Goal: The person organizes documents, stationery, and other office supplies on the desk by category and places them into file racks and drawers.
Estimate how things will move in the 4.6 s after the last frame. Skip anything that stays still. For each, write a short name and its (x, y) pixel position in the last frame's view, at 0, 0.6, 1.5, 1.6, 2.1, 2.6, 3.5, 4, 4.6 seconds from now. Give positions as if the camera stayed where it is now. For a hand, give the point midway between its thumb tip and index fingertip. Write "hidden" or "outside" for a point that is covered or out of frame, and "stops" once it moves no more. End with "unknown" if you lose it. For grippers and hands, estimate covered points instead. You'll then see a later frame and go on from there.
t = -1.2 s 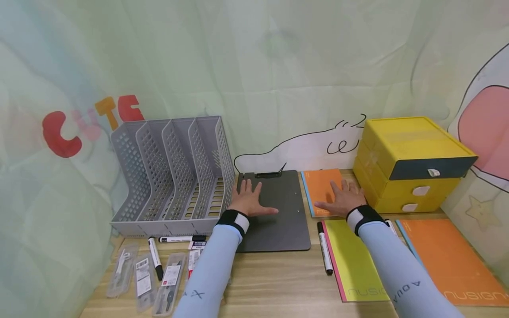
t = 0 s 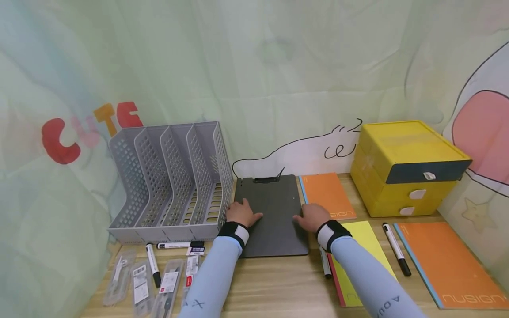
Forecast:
dark gray clipboard folder: (271, 216) (271, 216) (273, 208) (274, 206) (273, 183) (257, 135) (122, 74) (116, 109) (150, 156)
left hand: (243, 205) (239, 204) (236, 190) (239, 188) (240, 166) (223, 142) (119, 123) (108, 146) (135, 178)
right hand: (290, 217) (287, 216) (292, 219) (292, 216) (309, 198) (308, 209) (308, 209) unknown

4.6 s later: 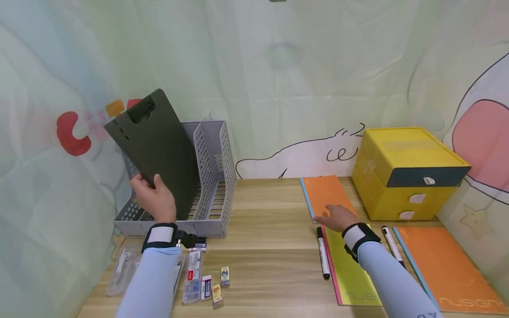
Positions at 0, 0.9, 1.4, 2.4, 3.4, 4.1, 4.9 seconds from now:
dark gray clipboard folder: (157, 152) (163, 165) stops
orange notebook with blue spine: (327, 197) (327, 197) (327, 197) (327, 197) (317, 201) (300, 200) (290, 201)
left hand: (143, 172) (165, 171) (233, 176) (258, 207) (262, 209) (262, 207) (261, 190)
right hand: (310, 212) (314, 211) (322, 208) (327, 211) (328, 208) (306, 198) (301, 204)

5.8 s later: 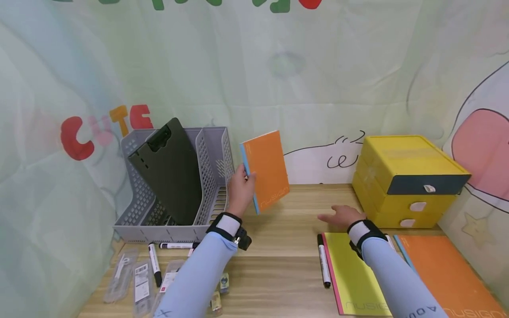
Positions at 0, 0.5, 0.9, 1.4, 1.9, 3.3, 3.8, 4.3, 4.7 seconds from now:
orange notebook with blue spine: (266, 171) (217, 127) (189, 117) (192, 144) (206, 166) (209, 179) stops
yellow notebook with pink spine: (354, 272) (354, 272) (354, 272) (354, 272) (354, 272) (354, 272) (354, 272) (350, 257) (350, 258)
left hand: (244, 169) (200, 142) (173, 136) (178, 156) (192, 175) (226, 169) (249, 195) (253, 201) (256, 207)
right hand: (316, 212) (316, 213) (315, 214) (317, 216) (319, 216) (321, 226) (327, 238) (323, 227) (325, 232)

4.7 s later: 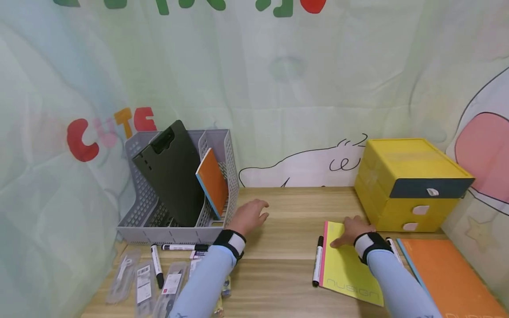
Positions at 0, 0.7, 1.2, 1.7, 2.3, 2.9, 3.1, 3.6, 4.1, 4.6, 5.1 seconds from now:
yellow notebook with pink spine: (352, 261) (349, 253) (344, 245) (339, 238) (330, 230) (296, 192) (284, 185) (250, 152) (208, 122) (188, 128) (207, 156)
left hand: (259, 209) (263, 214) (273, 216) (297, 216) (300, 208) (266, 179) (256, 172) (225, 151) (184, 134) (166, 139) (189, 160)
right hand: (328, 235) (328, 224) (329, 206) (319, 198) (322, 190) (328, 214) (326, 221) (324, 225) stops

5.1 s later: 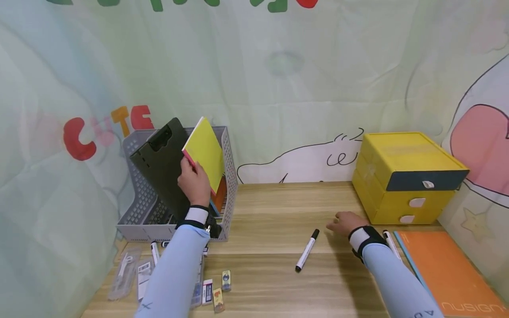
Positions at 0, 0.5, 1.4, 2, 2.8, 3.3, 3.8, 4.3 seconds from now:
yellow notebook with pink spine: (204, 154) (214, 173) (212, 176) stops
orange notebook with blue spine: (448, 272) (448, 272) (448, 272) (448, 272) (448, 272) (448, 272) (445, 269) (437, 269)
left hand: (186, 157) (202, 176) (208, 184) (250, 203) (250, 208) (249, 211) stops
right hand: (322, 222) (322, 223) (320, 223) (335, 223) (404, 231) unknown

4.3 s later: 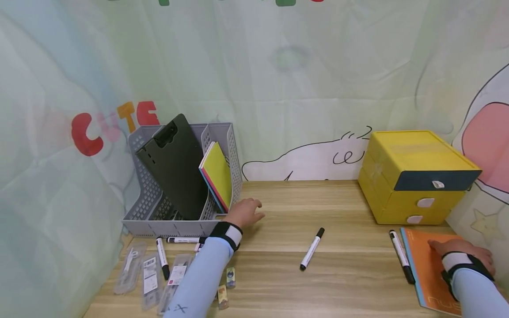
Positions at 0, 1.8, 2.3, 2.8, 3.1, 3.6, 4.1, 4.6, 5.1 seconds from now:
orange notebook with blue spine: (447, 271) hidden hidden (316, 221) (290, 186) (208, 102) (203, 131) (221, 170) (217, 174)
left hand: (253, 210) (271, 212) (296, 215) (291, 198) (265, 173) (188, 120) (187, 141) (210, 180) (205, 186)

